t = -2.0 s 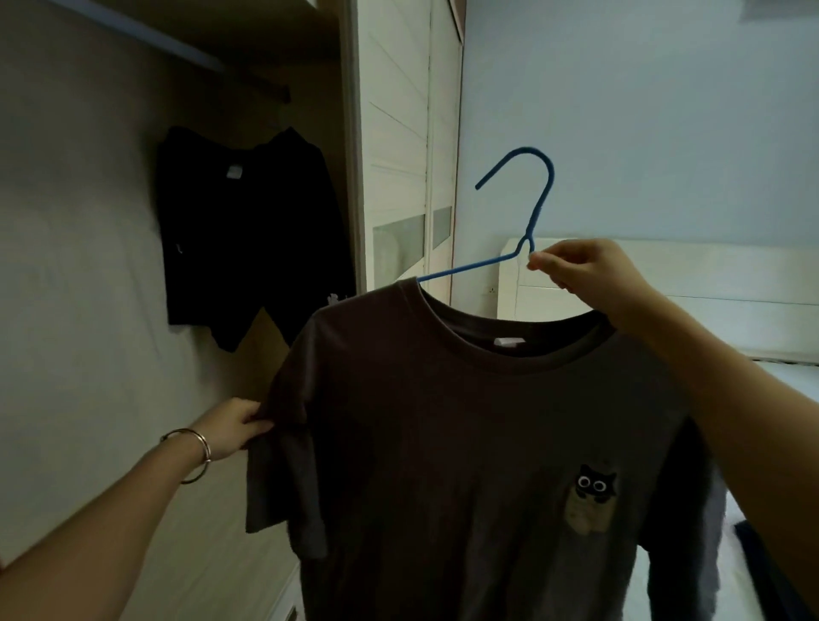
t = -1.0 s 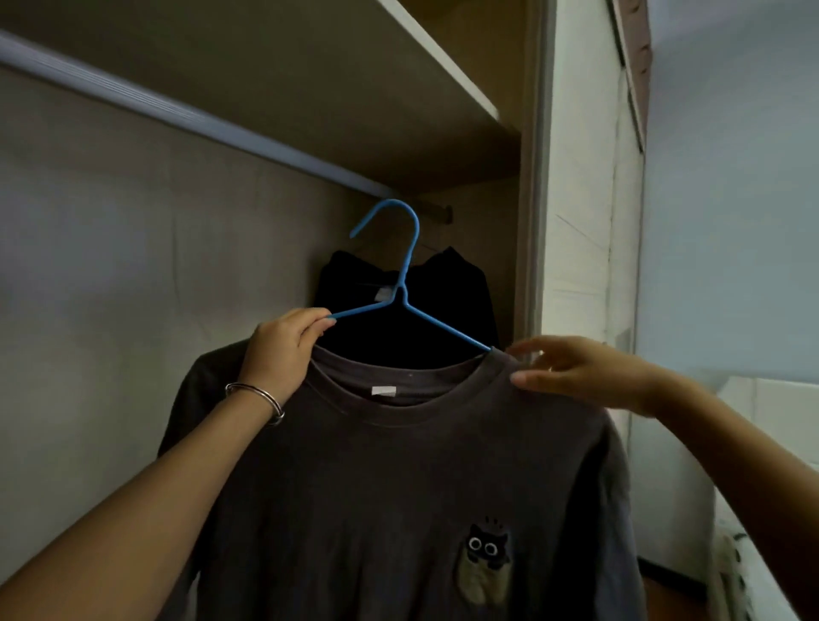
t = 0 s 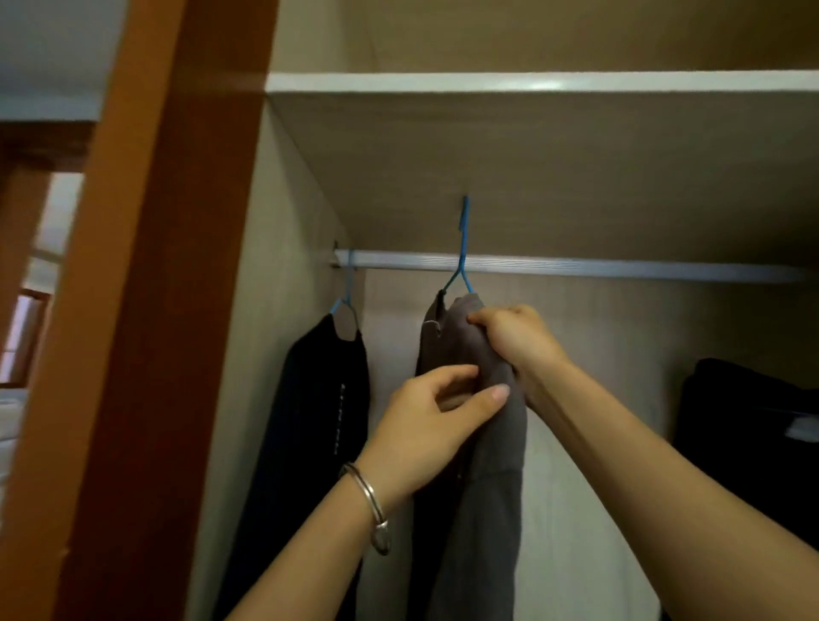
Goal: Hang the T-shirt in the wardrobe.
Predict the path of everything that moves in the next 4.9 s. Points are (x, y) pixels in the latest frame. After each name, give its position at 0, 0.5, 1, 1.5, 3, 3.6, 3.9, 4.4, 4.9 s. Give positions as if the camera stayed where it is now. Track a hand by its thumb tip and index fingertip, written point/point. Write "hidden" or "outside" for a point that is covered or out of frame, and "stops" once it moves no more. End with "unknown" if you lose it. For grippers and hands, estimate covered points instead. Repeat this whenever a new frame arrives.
gray cat-print T-shirt on a blue hanger: (473, 499) (367, 532) (349, 582) (351, 601) hidden hidden hidden hidden hidden
left hand: (500, 386)/(486, 357) (389, 385)/(396, 378) (344, 381)/(350, 381) (337, 385)/(333, 386) unknown
right hand: (468, 318)/(461, 331) (377, 346)/(370, 351) (347, 344)/(359, 364) (348, 347)/(353, 334) unknown

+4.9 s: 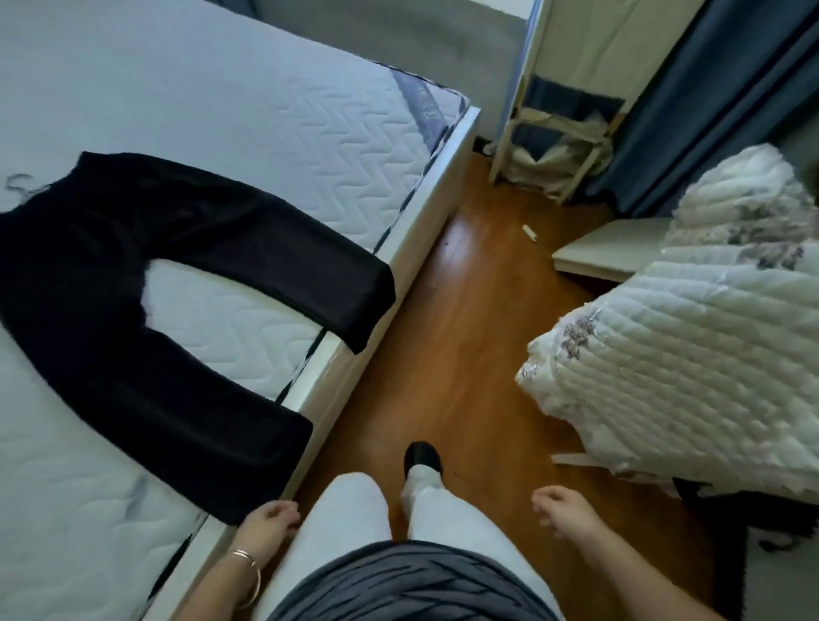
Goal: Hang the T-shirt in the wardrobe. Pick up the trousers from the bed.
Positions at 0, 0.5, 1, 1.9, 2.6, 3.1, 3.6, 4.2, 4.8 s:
black drawstring trousers on a purple hanger: (115, 275) (115, 275) (115, 275) (115, 275) (153, 260) (127, 233) (68, 217) outside outside
left hand: (295, 515)/(299, 515) (258, 491)/(267, 495) (184, 404)/(195, 404) (85, 247)/(67, 248) (102, 258)/(77, 255) (73, 222)/(79, 229) outside unknown
right hand: (534, 496)/(530, 495) (433, 363)/(433, 364) (352, 311)/(345, 315) (138, 215)/(132, 210) (46, 183)/(55, 185) (70, 161)/(79, 168) outside unknown

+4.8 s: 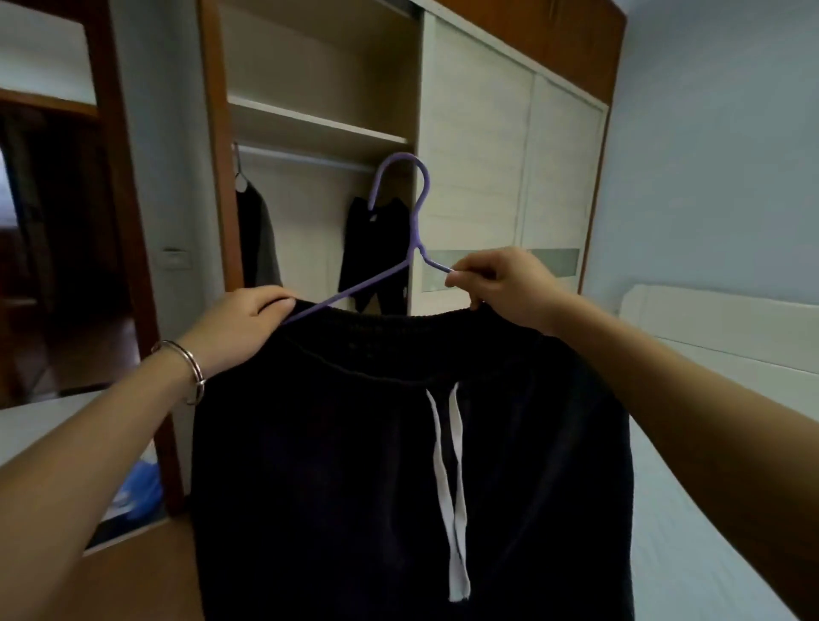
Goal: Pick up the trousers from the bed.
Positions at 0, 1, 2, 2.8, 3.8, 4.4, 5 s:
black drawstring trousers on a purple hanger: (416, 538) (90, 474) (48, 404) (113, 392) (111, 375) (129, 376) (250, 357)
left hand: (294, 294)/(311, 299) (22, 240)/(36, 252) (42, 242)/(54, 253) (103, 241)/(116, 250) (23, 260)/(16, 235) (76, 251)/(84, 254) (246, 260)/(247, 271)
right hand: (450, 272)/(445, 283) (117, 257)/(120, 251) (113, 274)/(124, 249) (94, 271)/(106, 276) (120, 217)/(121, 227) (141, 225)/(132, 237) (276, 239)/(272, 248)

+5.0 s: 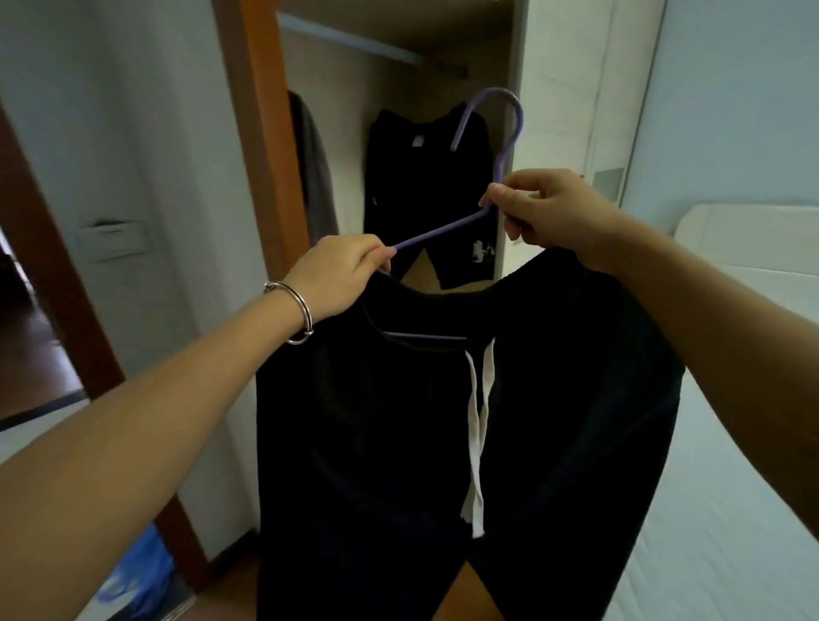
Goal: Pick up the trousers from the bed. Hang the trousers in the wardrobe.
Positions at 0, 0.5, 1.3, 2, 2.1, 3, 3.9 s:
black drawstring trousers on a purple hanger: (461, 474) (478, 373) (475, 226) (430, 167) (428, 166) (446, 173) (427, 211)
left hand: (391, 242)/(391, 268) (469, 216)/(472, 216) (427, 111)/(420, 117) (420, 106)/(408, 92) (418, 105)/(406, 96) (443, 132)/(437, 130) (456, 279)/(444, 273)
right hand: (489, 182)/(477, 206) (524, 191)/(517, 203) (514, 131)/(512, 147) (442, 72)/(444, 79) (434, 78)/(437, 83) (441, 111)/(447, 117) (445, 262)/(445, 264)

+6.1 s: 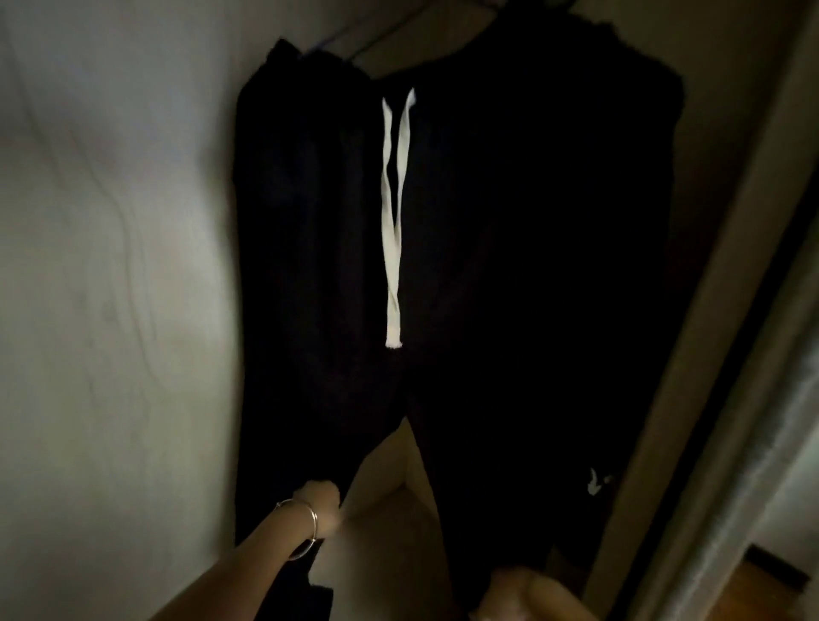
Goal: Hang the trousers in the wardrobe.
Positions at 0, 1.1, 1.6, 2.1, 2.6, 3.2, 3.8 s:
black drawstring trousers on a purple hanger: (429, 333) (466, 264) (479, 256) (468, 264) (602, 588) stops
left hand: (331, 505)/(332, 526) (403, 71)/(371, 85) outside/(462, 3) outside/(457, 32) outside unknown
right hand: (460, 574)/(473, 559) outside/(546, 42) (556, 10)/(551, 17) outside/(550, 22) outside unknown

